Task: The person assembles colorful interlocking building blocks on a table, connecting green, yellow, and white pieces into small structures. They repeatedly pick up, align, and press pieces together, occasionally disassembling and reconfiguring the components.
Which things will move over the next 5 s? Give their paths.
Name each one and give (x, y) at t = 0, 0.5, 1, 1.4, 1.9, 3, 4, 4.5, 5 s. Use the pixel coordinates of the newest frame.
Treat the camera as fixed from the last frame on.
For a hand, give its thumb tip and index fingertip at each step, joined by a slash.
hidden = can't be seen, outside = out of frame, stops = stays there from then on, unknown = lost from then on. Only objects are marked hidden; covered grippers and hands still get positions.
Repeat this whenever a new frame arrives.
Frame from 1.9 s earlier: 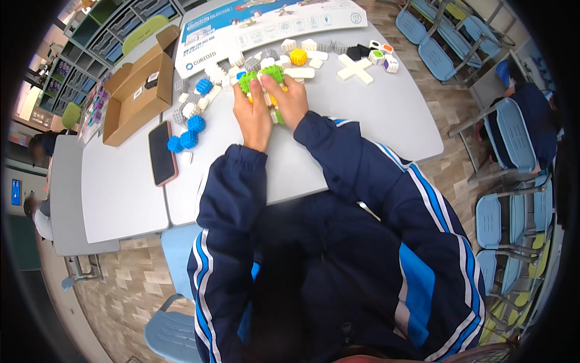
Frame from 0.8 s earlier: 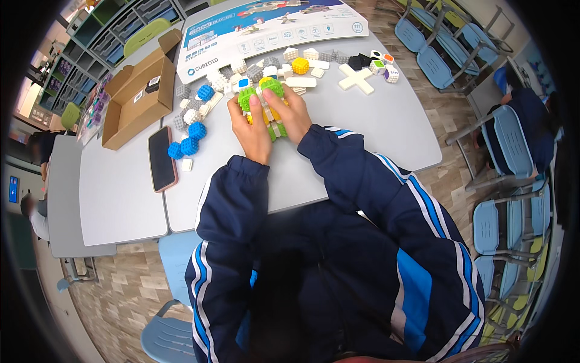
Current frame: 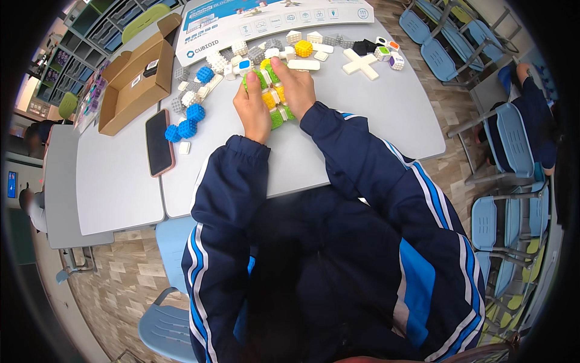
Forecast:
green-yellow-green block stack: (267, 100) (267, 99) (265, 97) (265, 97) (264, 98) (232, 104) (240, 103) stops
green-yellow-green block stack: (281, 94) (280, 93) (279, 91) (279, 91) (286, 83) (295, 78) (299, 82) (297, 81) (308, 72)
left hand: (247, 75)/(266, 77) (247, 73)/(266, 77) (244, 71)/(264, 74) (243, 72)/(263, 75) (238, 74)/(260, 79) (219, 78)/(219, 92) (294, 98)/(282, 103) (293, 101)/(281, 105) (260, 88)/(263, 102)
right hand: (275, 61)/(274, 88) (273, 60)/(274, 86) (272, 58)/(270, 82) (272, 58)/(270, 82) (292, 45)/(278, 69) (309, 45)/(284, 67) (321, 50)/(293, 65) (316, 47)/(288, 64) (330, 40)/(296, 56)

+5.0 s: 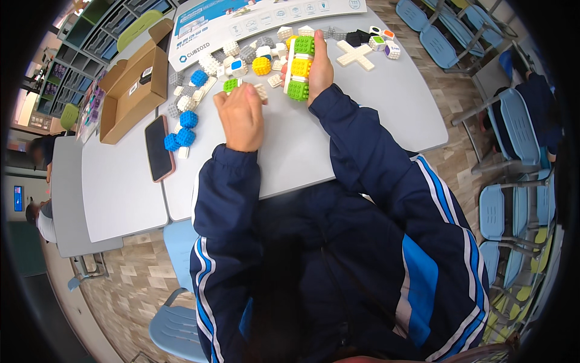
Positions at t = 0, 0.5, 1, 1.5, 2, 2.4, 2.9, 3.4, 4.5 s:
green-yellow-green block stack: (230, 89) (232, 103) (236, 102) (246, 103) (257, 103) (261, 106) (265, 108) (266, 106) (261, 104)
green-yellow-green block stack: (300, 68) (279, 86) (290, 69) (324, 62) (327, 65) stops
left hand: (251, 88)/(257, 102) (219, 84)/(212, 86) (229, 84)/(216, 77) (246, 84)/(241, 74) (248, 81)/(246, 73) (245, 87)/(237, 77) (247, 89)/(245, 82) (249, 90)/(242, 85) (239, 86)/(241, 83)
right hand: (320, 33)/(287, 52) (271, 54)/(268, 66) (286, 43)/(287, 47) (317, 36)/(328, 53) (321, 37)/(331, 43) (260, 72)/(259, 67) (260, 79)/(264, 84) (264, 74)/(262, 81) (265, 69)/(266, 58)

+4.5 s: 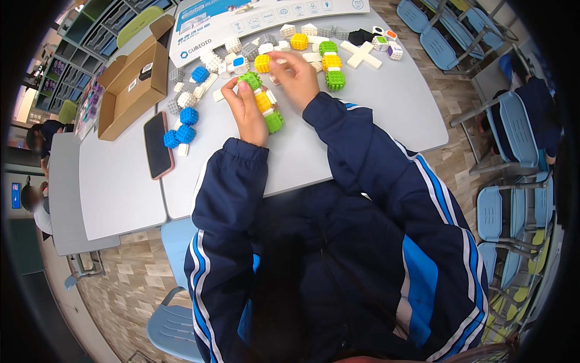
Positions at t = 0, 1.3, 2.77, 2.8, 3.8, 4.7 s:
green-yellow-green block stack: (263, 102) (266, 93) (250, 92) stops
left hand: (242, 83)/(244, 80) (251, 82)/(242, 75) (231, 81)/(243, 75) (230, 81)/(244, 74) (254, 80)/(249, 80) (247, 81)/(252, 82)
right hand: (268, 67)/(269, 56) (269, 75)/(271, 82) (286, 59)/(290, 52) (286, 59)/(291, 50) (261, 78)/(265, 85) (256, 81)/(263, 84)

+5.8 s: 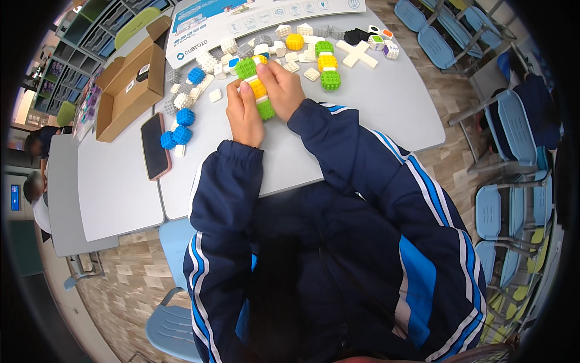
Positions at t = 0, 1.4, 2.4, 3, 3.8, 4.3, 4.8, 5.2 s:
green-yellow-green block stack: (256, 88) (254, 79) (244, 103) (249, 102) (249, 98) (249, 98) (248, 98) (229, 98)
long white connector plate: hidden hidden (244, 83) (247, 80) (248, 75) (246, 75) (244, 74) (262, 55)
left hand: (245, 84)/(247, 81) (253, 86)/(248, 77) (228, 86)/(242, 80) (231, 85)/(246, 82) (234, 81)/(247, 81) (231, 82)/(247, 83) (223, 84)/(241, 86) (215, 83)/(221, 89)
right hand: (260, 68)/(264, 80) (265, 58)/(252, 75) (243, 87)/(252, 93) (250, 83)/(255, 92) (250, 81)/(256, 87) (249, 79)/(256, 89) (250, 77)/(257, 84) (261, 62)/(269, 67)

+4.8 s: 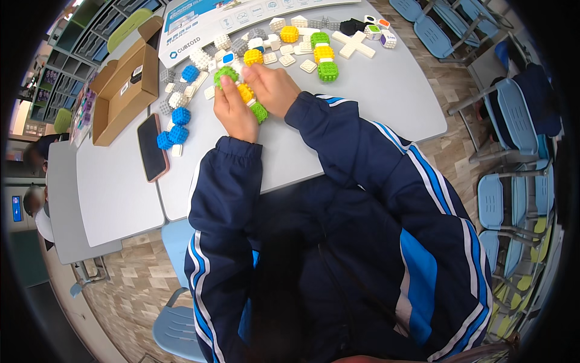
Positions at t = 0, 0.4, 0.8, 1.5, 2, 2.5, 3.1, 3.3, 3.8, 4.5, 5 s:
green-yellow-green block stack: (245, 93) (225, 94) (210, 99) (223, 105) (216, 109) stops
green-yellow-green block stack: (324, 54) (324, 54) (324, 54) (319, 44) (271, 48) (230, 73) (253, 79) stops
long white connector plate: (238, 69) (257, 48) (253, 70) (258, 69) stops
long white connector plate: hidden hidden hidden hidden (266, 36) (235, 62) (254, 62) stops
left hand: (218, 80)/(237, 81) (209, 79)/(217, 86) (224, 84)/(204, 93) (229, 86)/(222, 77) (264, 69)/(251, 56) (211, 62)/(222, 57) (246, 64)/(231, 55) (250, 68)/(236, 60) (246, 69)/(244, 62) (247, 68)/(240, 61) (246, 70)/(231, 63)
right hand: (245, 72)/(253, 79) (256, 56)/(265, 61) (262, 70)/(266, 65) (313, 44)/(312, 19) (285, 39)/(298, 21) (247, 74)/(258, 71) (260, 67)/(268, 75) stops

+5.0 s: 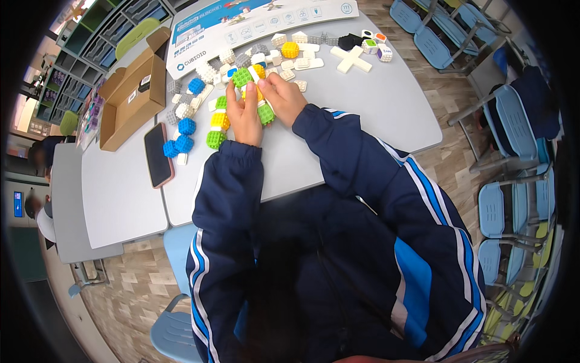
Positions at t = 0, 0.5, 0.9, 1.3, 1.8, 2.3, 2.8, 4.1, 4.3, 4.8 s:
green-yellow-green block stack: (256, 94) (269, 103) (265, 112) (262, 112) (259, 112) (255, 108) (242, 105) (259, 114) (257, 107) (265, 112)
long white connector plate: (256, 78) (284, 112) (277, 114) (273, 114) (271, 114) (281, 100) (268, 84) hidden hidden hidden
left hand: (249, 85)/(235, 77) (259, 89)/(251, 75) (254, 86)/(264, 90) (250, 87)/(261, 89) (246, 85)/(259, 85) (240, 83)/(254, 90) (215, 87)/(241, 84) (275, 109)/(256, 83) (272, 107)/(253, 83) (276, 112)/(267, 98)
right hand: (260, 84)/(267, 92) (267, 72)/(270, 85) (259, 81)/(264, 94) (259, 81)/(261, 93) (258, 79)/(266, 94) (282, 64)/(277, 78) (284, 65)/(281, 62) (256, 93)/(267, 81) (255, 94)/(265, 77) (265, 82)/(270, 92)

